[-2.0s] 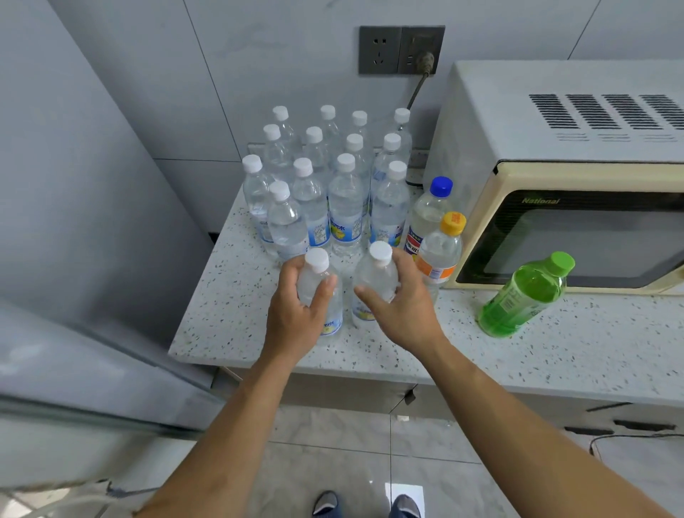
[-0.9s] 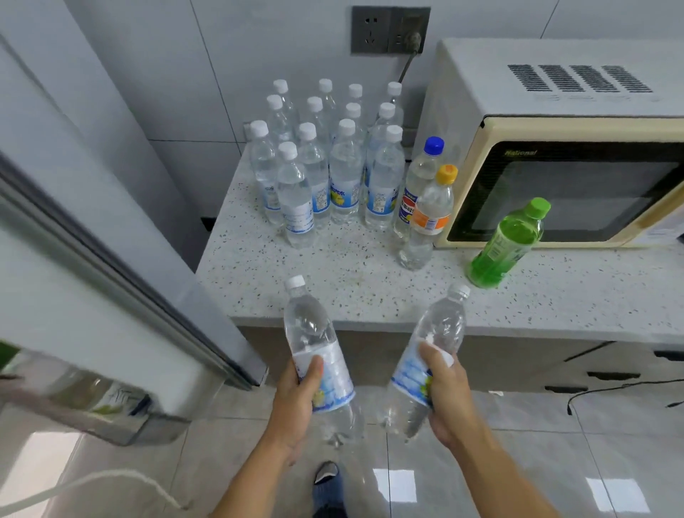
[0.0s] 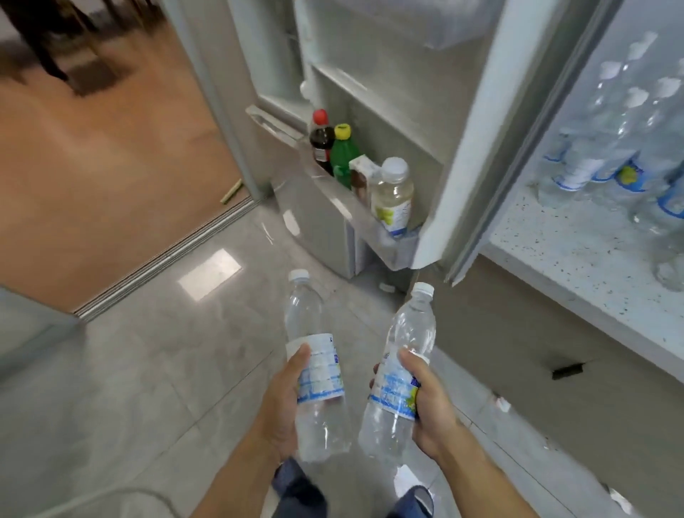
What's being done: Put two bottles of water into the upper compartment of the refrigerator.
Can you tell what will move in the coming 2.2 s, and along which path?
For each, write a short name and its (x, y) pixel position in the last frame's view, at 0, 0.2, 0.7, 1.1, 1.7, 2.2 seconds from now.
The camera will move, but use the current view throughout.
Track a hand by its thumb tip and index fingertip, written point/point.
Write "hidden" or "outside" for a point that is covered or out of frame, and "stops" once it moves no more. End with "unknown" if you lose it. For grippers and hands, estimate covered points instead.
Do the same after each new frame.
clear water bottle with white cap and blue label: (314, 368) (221, 351) (109, 303) (109, 219) (152, 138) (180, 105)
clear water bottle with white cap and blue label: (400, 374) (306, 341) (184, 285) (179, 216) (202, 152) (208, 124)
left hand: (310, 351)/(334, 359) (214, 337)/(245, 342) (92, 288)/(134, 294) (93, 198)/(131, 216) (142, 116)/(173, 144) (177, 86)/(198, 112)
right hand: (393, 357)/(378, 364) (292, 330)/(290, 338) (164, 270)/(180, 279) (169, 204)/(171, 214) (196, 138)/(205, 150) (201, 105)/(220, 124)

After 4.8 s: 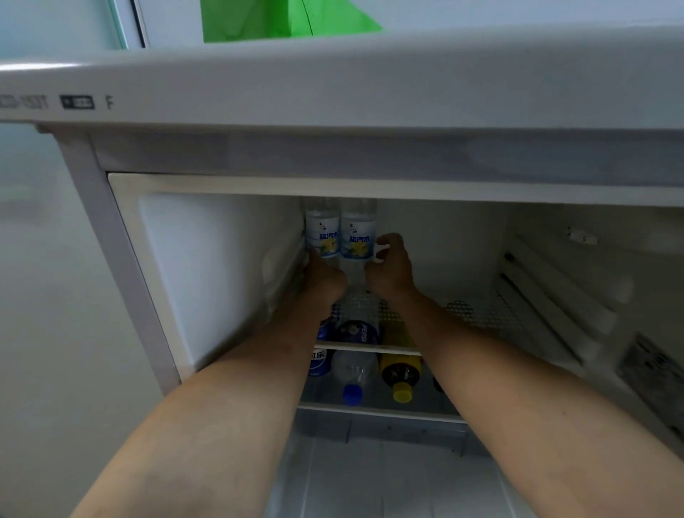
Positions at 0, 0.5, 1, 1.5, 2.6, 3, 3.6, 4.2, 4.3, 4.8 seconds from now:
left hand: (341, 271)/(325, 245) (344, 267)/(336, 247) (329, 265)/(338, 264) (325, 277)/(334, 263) outside unknown
right hand: (372, 266)/(377, 246) (374, 266)/(370, 249) (339, 259)/(362, 242) (363, 257)/(385, 244) outside unknown

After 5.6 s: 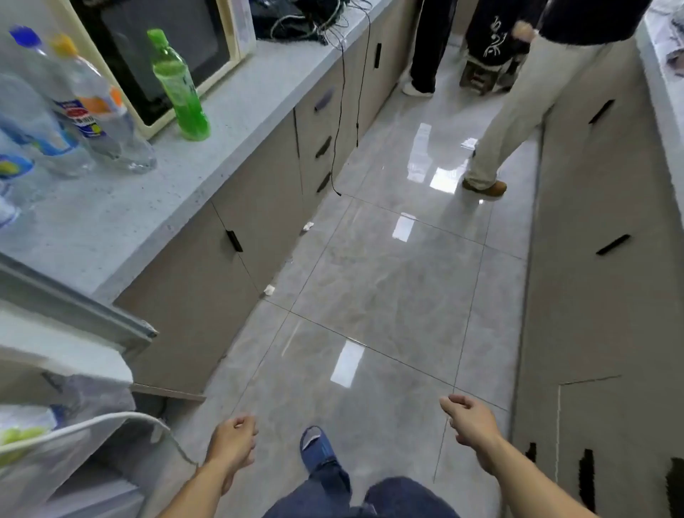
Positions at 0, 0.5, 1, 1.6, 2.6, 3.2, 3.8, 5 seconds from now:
clear water bottle with white cap and blue label: hidden outside outside outside outside (7, 206) (31, 227) (207, 333)
clear water bottle with white cap and blue label: hidden outside outside outside outside (48, 150) (88, 169) (204, 267)
left hand: (250, 417)/(257, 426) (253, 317)/(262, 326) (224, 314)/(235, 327) (67, 204)/(59, 206) outside outside (51, 181)/(10, 201) (179, 276)/(179, 299)
right hand: (440, 400)/(445, 402) (416, 321)/(428, 331) (319, 226)/(321, 227) (106, 149)/(105, 147) outside outside (72, 168)/(63, 142) (189, 245)/(190, 268)

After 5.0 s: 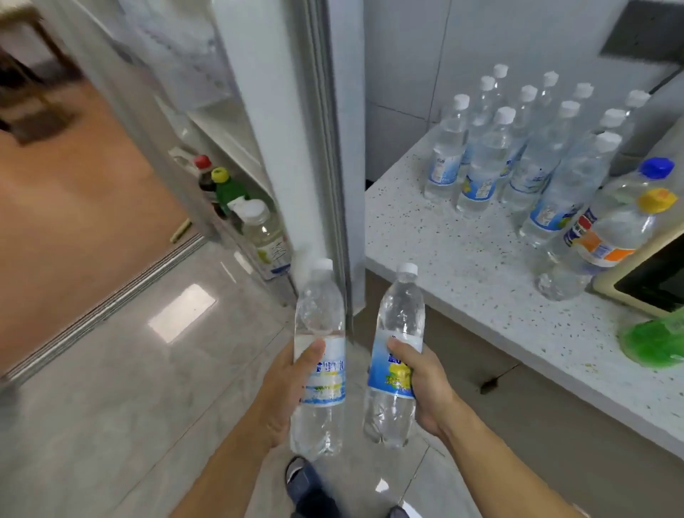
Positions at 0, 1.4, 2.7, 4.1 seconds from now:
clear water bottle with white cap and blue label: (320, 361) (52, 240) (143, 65) outside
clear water bottle with white cap and blue label: (395, 358) (100, 217) (176, 66) outside
left hand: (330, 342)/(330, 340) outside/(16, 214) (97, 31)/(116, 40) outside
right hand: (381, 348)/(379, 346) (48, 207)/(58, 201) (136, 45)/(153, 44) outside

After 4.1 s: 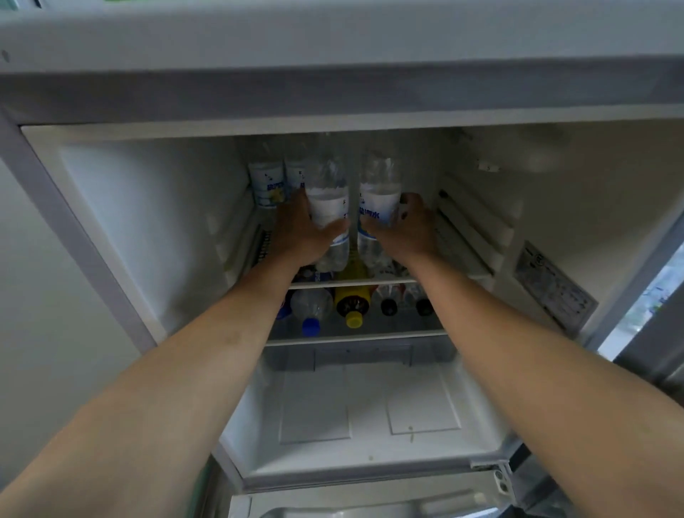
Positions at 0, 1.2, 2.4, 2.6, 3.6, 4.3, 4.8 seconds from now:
clear water bottle with white cap and blue label: (328, 207) (337, 183) (335, 170) (336, 171) (334, 173) (339, 183) (339, 183)
clear water bottle with white cap and blue label: (378, 205) (370, 184) (369, 172) (369, 173) (368, 172) (372, 182) (372, 182)
left hand: (346, 219)/(317, 192) (347, 222)/(352, 208) (351, 209)/(312, 184) (348, 215)/(310, 189) (339, 208)/(321, 202) (355, 216)/(358, 210) (505, 342)/(492, 320)
right hand: (359, 216)/(391, 202) (375, 218)/(376, 201) (360, 213)/(376, 194) (362, 214)/(378, 197) (358, 205)/(372, 189) (405, 227)/(398, 218) (580, 381)/(571, 361)

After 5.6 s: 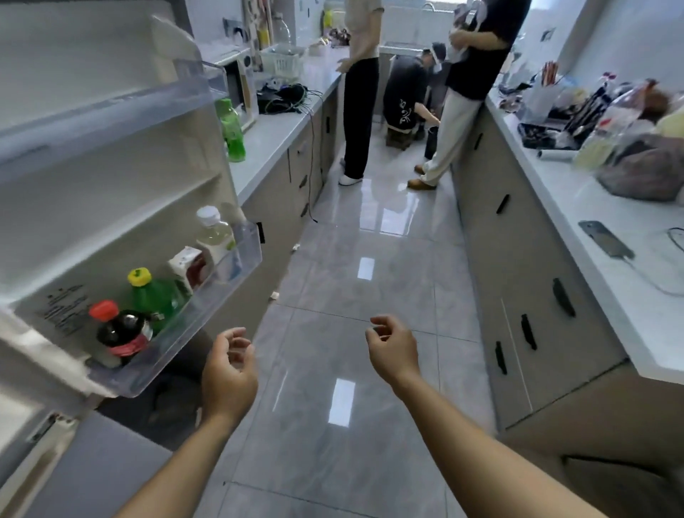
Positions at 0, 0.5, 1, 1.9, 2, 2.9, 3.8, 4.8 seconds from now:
clear water bottle with white cap and blue label: hidden hidden hidden hidden (116, 181) (116, 181) (117, 181) (168, 194)
clear water bottle with white cap and blue label: hidden hidden hidden (152, 147) (152, 147) (152, 147) (154, 148) (179, 165)
left hand: (249, 347)/(245, 334) (254, 458)/(244, 451) (327, 344)/(318, 342) (312, 278)/(305, 285) (311, 262)/(304, 269) (294, 247)/(288, 255) (114, 126)/(86, 117) (160, 136)/(143, 128)
right hand: (370, 330)/(370, 320) (439, 469)/(444, 466) (479, 455)/(484, 459) (415, 247)/(418, 250) (412, 243)/(415, 245) (313, 200)/(312, 202) (137, 111)/(121, 107) (164, 129)/(160, 127)

